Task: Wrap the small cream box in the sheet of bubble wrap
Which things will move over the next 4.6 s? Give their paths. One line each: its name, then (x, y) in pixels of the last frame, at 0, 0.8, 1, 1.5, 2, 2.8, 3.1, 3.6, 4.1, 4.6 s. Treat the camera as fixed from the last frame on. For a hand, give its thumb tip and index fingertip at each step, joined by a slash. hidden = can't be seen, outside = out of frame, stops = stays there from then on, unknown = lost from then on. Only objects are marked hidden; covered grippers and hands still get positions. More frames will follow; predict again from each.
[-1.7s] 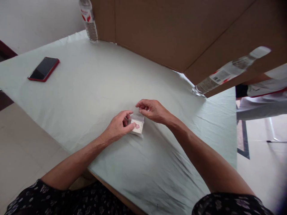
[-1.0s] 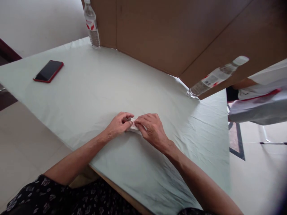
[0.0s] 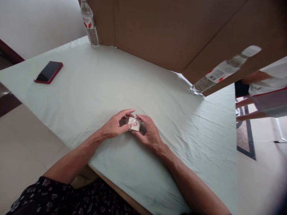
small cream box with red logo: (134, 124) (133, 124) (131, 125) (131, 125) (128, 123) (131, 120) (132, 121) (134, 124) (131, 117) (131, 117)
sheet of bubble wrap: (134, 125) (133, 124) (131, 125) (131, 125) (129, 123) (131, 120) (132, 119) (135, 118) (134, 116) (136, 114)
left hand: (130, 125)/(135, 111) (127, 124)/(132, 106) (123, 122)/(128, 103) (124, 130)/(134, 109) (123, 128)/(131, 107) (124, 126)/(130, 104) (131, 126)/(128, 103) (134, 131)/(130, 104) (128, 117)/(129, 108) (125, 115)/(127, 106)
right hand: (133, 130)/(134, 115) (132, 130)/(135, 114) (129, 133)/(135, 114) (131, 129)/(135, 113) (132, 123)/(131, 119) (135, 108)/(133, 112) (140, 102)/(138, 108) (140, 94)/(139, 99) (143, 93)/(143, 97) (143, 106)/(143, 110)

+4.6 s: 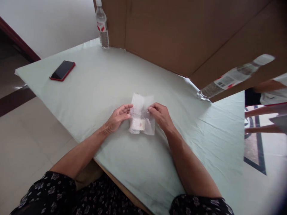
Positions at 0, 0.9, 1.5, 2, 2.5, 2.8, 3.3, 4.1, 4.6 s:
small cream box with red logo: (139, 125) (139, 125) (139, 125) (139, 125) (139, 125) (139, 125) (155, 116) (176, 125) (176, 125)
sheet of bubble wrap: (142, 115) (139, 113) (139, 108) (137, 108) (136, 119) stops
left hand: (132, 115)/(134, 107) (122, 108)/(122, 112) (118, 111)/(117, 114) (129, 117)/(135, 103) (125, 132)/(126, 129) (131, 131)/(134, 113) (131, 136)/(131, 113) (130, 135)/(131, 113) (128, 131)/(127, 113)
right hand: (149, 108)/(149, 112) (147, 104)/(148, 108) (154, 102)/(154, 106) (145, 110)/(146, 103) (148, 143)/(145, 140) (151, 123)/(148, 121) (155, 120)/(155, 110) (136, 126)/(135, 112) (140, 129)/(144, 113)

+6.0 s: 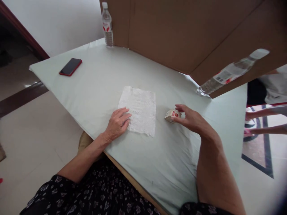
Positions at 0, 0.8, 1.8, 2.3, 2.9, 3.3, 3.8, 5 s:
small cream box with red logo: (174, 116) (137, 112) (136, 111) (137, 111) (138, 110) (138, 112) (137, 114) hidden
sheet of bubble wrap: (138, 111) (138, 111) (138, 111) (138, 107) (138, 103) (138, 104) (138, 106) (135, 104)
left hand: (127, 119)/(131, 115) (132, 126)/(131, 106) (120, 128)/(129, 121) (130, 116)/(131, 118) (135, 110)/(133, 111) (135, 110)/(133, 112) (135, 111)/(133, 113) (120, 111)/(116, 104)
right hand: (171, 116)/(173, 105) (137, 117)/(133, 106) (138, 115)/(137, 107) (142, 109)/(140, 103) (141, 110)/(143, 112) (140, 110)/(142, 113) (140, 111)/(141, 113) (133, 115)/(133, 115)

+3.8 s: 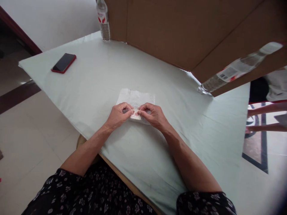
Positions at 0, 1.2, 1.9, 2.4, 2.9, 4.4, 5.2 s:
sheet of bubble wrap: (136, 106) (134, 104) (137, 102) (141, 101) (141, 104) (142, 109) (142, 107)
left hand: (133, 111)/(131, 113) (117, 111)/(114, 104) (124, 112)/(120, 114) (131, 111)/(130, 113) unknown
right hand: (138, 112)/(140, 113) (131, 116)/(131, 115) (130, 116)/(131, 114) (132, 118)/(131, 111) (143, 114)/(134, 105) (153, 111)/(147, 101) (145, 113)/(154, 101)

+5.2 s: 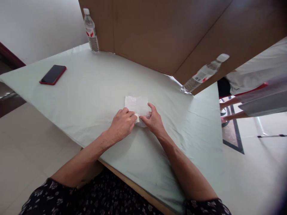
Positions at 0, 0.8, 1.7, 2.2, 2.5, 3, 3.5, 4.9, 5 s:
small cream box with red logo: (136, 118) hidden hidden hidden hidden hidden (133, 117) (131, 121) (131, 121)
sheet of bubble wrap: (137, 110) (132, 110) (133, 110) (133, 109) (133, 109) (134, 108) (133, 114) (132, 118) (131, 117)
left hand: (132, 120)/(134, 121) (130, 121)/(135, 116) (132, 117)/(135, 111) (133, 117)/(137, 115) (133, 116)/(138, 115) (132, 117)/(136, 116) (132, 116)/(129, 103) (130, 112)/(126, 117) (131, 113)/(129, 114)
right hand: (141, 116)/(147, 104) (136, 112)/(136, 103) (140, 109)/(137, 101) (141, 103)/(141, 103) (134, 100)/(137, 102) (135, 98)/(136, 99) (137, 112)/(136, 113) (133, 121)/(131, 108) (133, 119)/(132, 107)

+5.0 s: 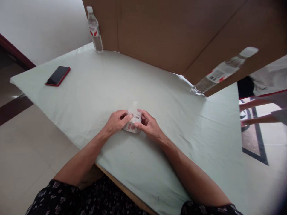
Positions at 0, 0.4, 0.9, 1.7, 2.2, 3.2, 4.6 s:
left hand: (132, 116)/(131, 118) (133, 125)/(130, 107) (134, 125)/(131, 107) (134, 125)/(132, 107) (133, 125)/(133, 108) (132, 120)/(135, 120) (130, 119)/(133, 118)
right hand: (134, 124)/(135, 109) (138, 121)/(143, 108) (132, 126)/(133, 111) (136, 122)/(138, 107) (138, 114)/(138, 107) (136, 118)/(132, 114) (133, 122)/(128, 121)

